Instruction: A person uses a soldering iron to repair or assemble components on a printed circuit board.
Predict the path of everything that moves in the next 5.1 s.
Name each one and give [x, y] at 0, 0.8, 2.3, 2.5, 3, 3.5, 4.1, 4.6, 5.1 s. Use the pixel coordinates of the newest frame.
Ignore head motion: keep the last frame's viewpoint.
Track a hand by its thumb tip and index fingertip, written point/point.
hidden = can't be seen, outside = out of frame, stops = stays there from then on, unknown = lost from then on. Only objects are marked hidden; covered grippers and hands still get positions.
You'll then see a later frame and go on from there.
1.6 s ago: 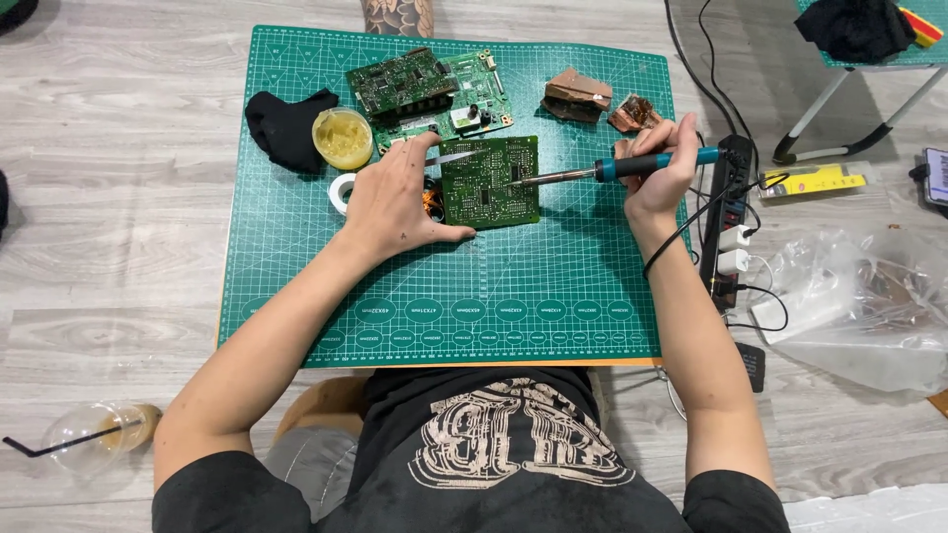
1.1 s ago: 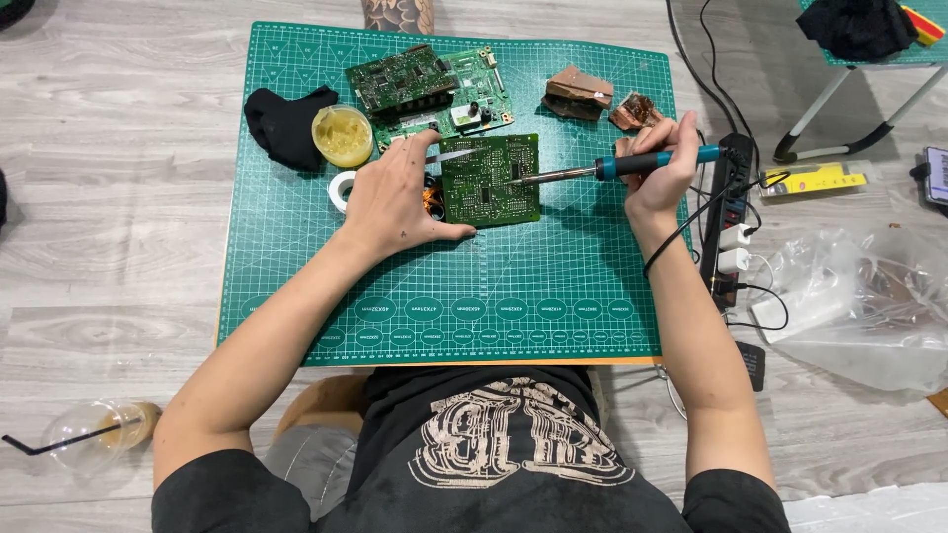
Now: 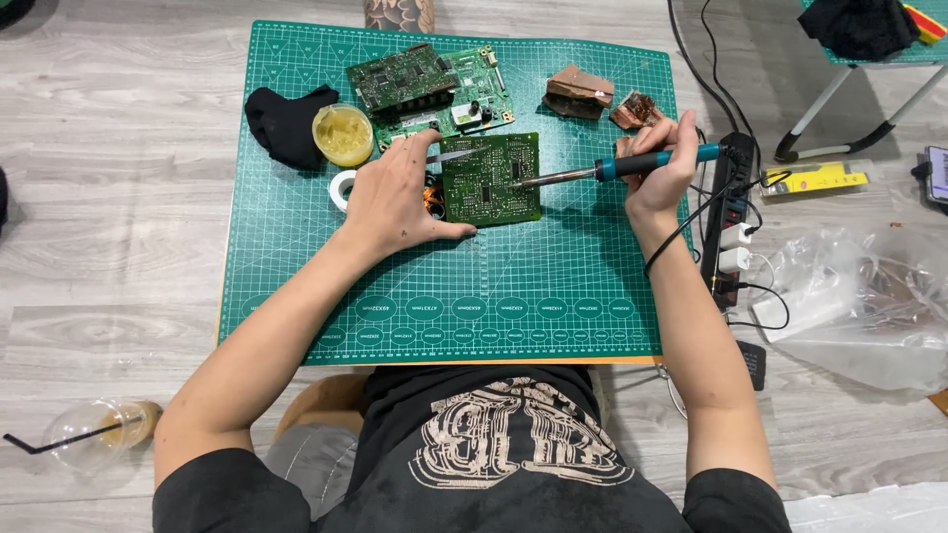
right hand: [697, 114]/[647, 150] [697, 114]/[647, 150] [696, 114]/[647, 150] [698, 113]/[648, 150] [698, 113]/[647, 150] [697, 113]/[647, 149] [699, 111]/[647, 150] [710, 111]/[659, 150] [716, 110]/[664, 149]

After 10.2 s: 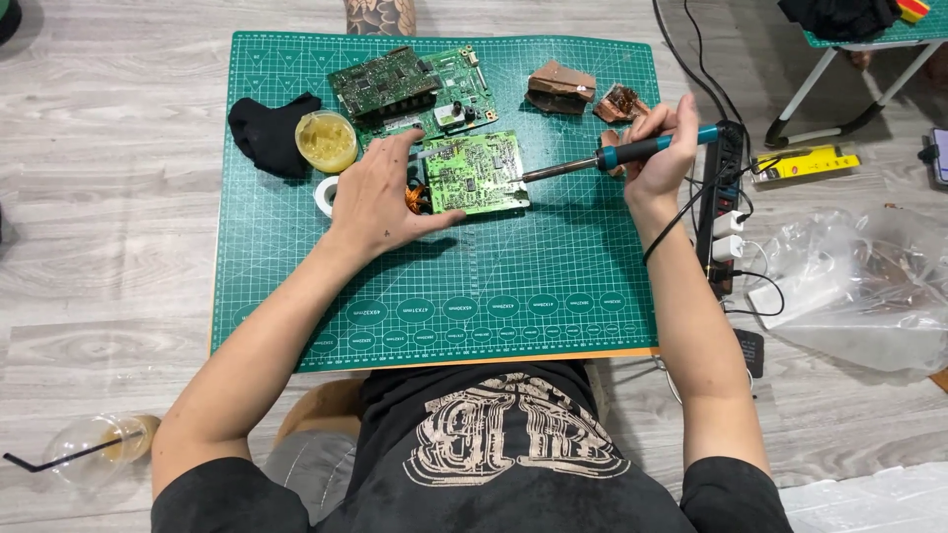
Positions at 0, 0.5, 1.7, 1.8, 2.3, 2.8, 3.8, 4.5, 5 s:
teal and black soldering iron: [618, 155] [591, 162] [584, 166] stops
metal tweezers: [424, 152] [431, 152] [428, 156] [428, 157] [429, 157] [428, 157] [432, 157] [441, 180] [444, 185]
left hand: [464, 211]/[416, 128] [421, 162]/[416, 145] [423, 162]/[417, 156] [423, 162]/[417, 157] [423, 162]/[417, 157] [422, 162]/[416, 156] [418, 159]/[416, 156] [432, 172]/[421, 175] [433, 179]/[420, 184]
right hand: [695, 99]/[654, 140] [652, 106]/[621, 143] [644, 110]/[607, 146] stops

